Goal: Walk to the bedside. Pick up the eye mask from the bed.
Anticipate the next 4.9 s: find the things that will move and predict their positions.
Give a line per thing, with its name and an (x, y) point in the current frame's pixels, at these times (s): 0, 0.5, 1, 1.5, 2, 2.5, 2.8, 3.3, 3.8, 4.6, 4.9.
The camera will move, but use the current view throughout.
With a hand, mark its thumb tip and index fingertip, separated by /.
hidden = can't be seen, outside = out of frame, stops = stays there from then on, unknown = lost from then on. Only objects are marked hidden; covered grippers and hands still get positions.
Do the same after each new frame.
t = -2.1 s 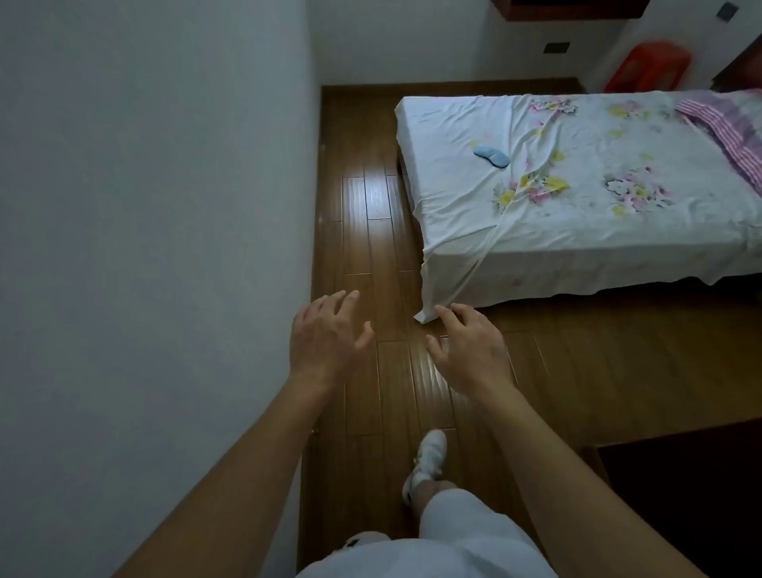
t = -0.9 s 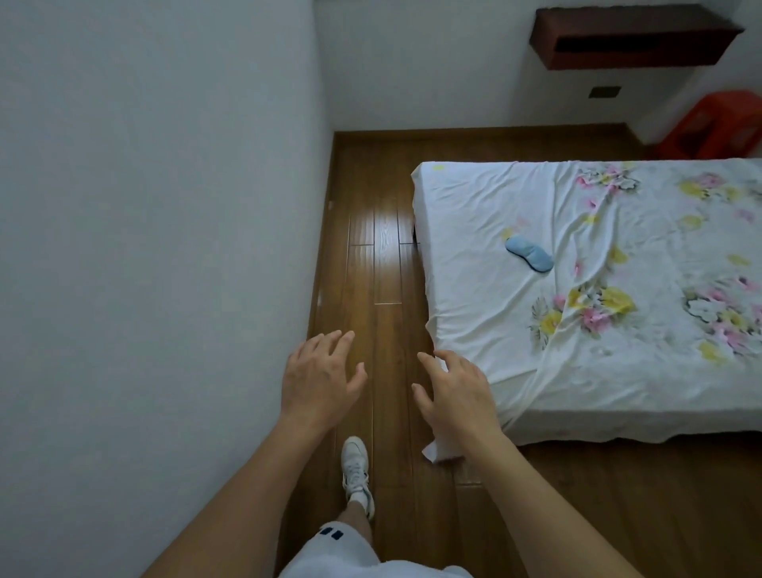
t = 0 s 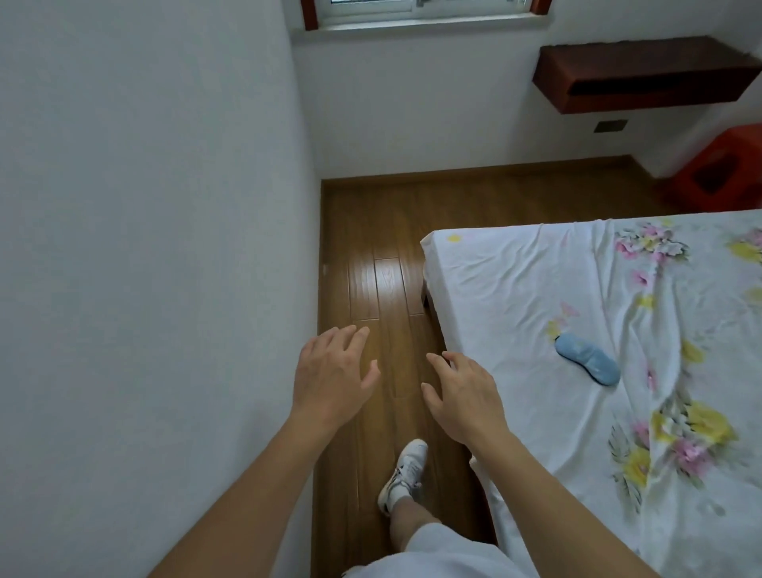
light blue eye mask: (588, 358) (588, 358) (588, 358) (588, 358) (588, 358) (591, 359) (595, 355) (600, 341) (637, 271) (677, 202) (681, 195)
left hand: (375, 361)/(362, 330) (444, 237)/(439, 219) (551, 237)/(556, 227) (546, 294)/(557, 291) (544, 341)/(562, 340) (570, 363)/(586, 351) (577, 349)/(587, 350) (584, 338)/(581, 338) (621, 272)/(627, 274) (679, 184)/(690, 208) (690, 190)/(685, 212)
right hand: (424, 383)/(431, 355) (475, 256)/(484, 243) (573, 276)/(591, 275) (609, 332)/(629, 335) (587, 378)/(603, 372) (582, 371)/(599, 360) (603, 369)/(602, 361) (615, 332)/(620, 337) (648, 267)/(660, 266) (693, 220)/(686, 193) (699, 203)/(709, 181)

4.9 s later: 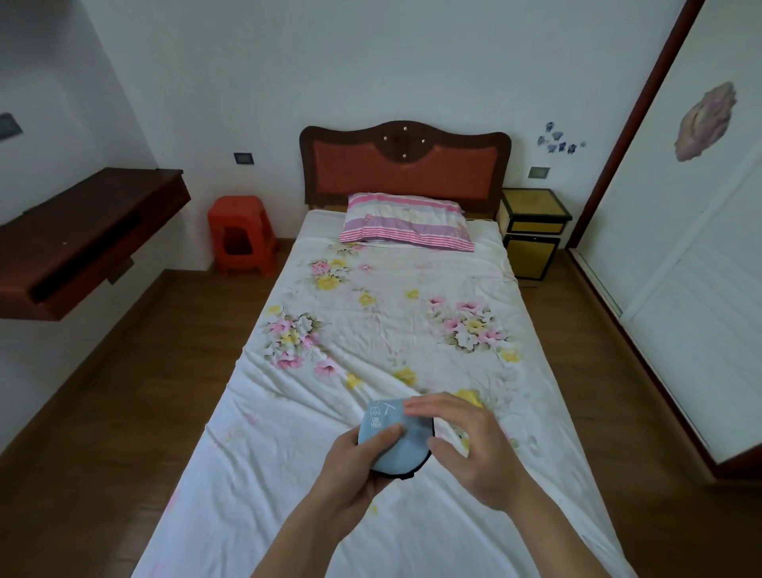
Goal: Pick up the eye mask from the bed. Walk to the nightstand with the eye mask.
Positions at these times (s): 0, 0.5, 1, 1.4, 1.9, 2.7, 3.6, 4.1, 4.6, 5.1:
light blue eye mask: (398, 437) (415, 446) (451, 473) outside outside hidden outside outside outside (758, 249)
left hand: (403, 432)/(406, 432) (423, 454)/(418, 440) (455, 485)/(453, 472) outside outside unknown
right hand: (429, 438)/(407, 413) (452, 450)/(445, 452) (497, 506)/(494, 507) outside outside unknown

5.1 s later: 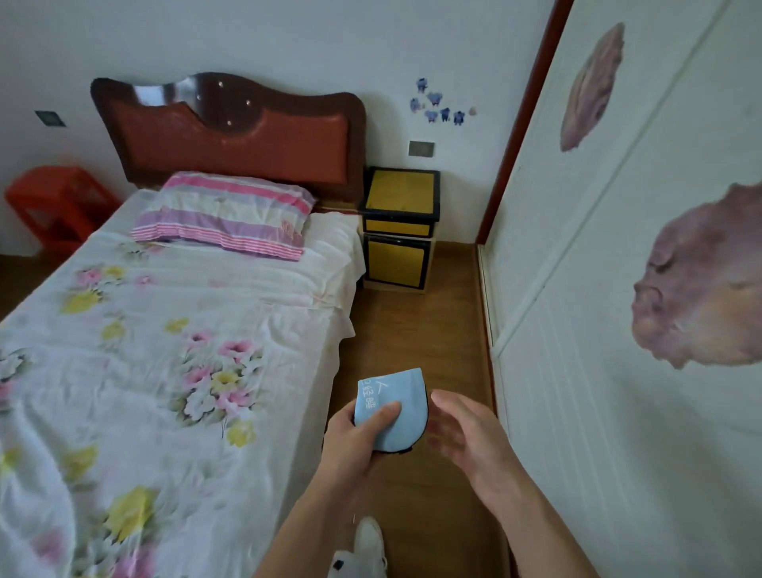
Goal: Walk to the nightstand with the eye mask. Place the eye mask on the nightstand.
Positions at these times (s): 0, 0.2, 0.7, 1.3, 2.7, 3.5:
light blue eye mask: (392, 410) (371, 346) (382, 244) (416, 159) (394, 150) (392, 192)
left hand: (402, 410)/(393, 402) (380, 343)/(373, 341) (389, 243)/(384, 245) (422, 153)/(416, 163) (395, 149)/(394, 153) (392, 190)/(385, 192)
right hand: (430, 396)/(419, 396) (407, 335)/(400, 337) (412, 243)/(408, 246) (438, 161)/(435, 169) (411, 146)/(417, 147) (405, 201)/(412, 199)

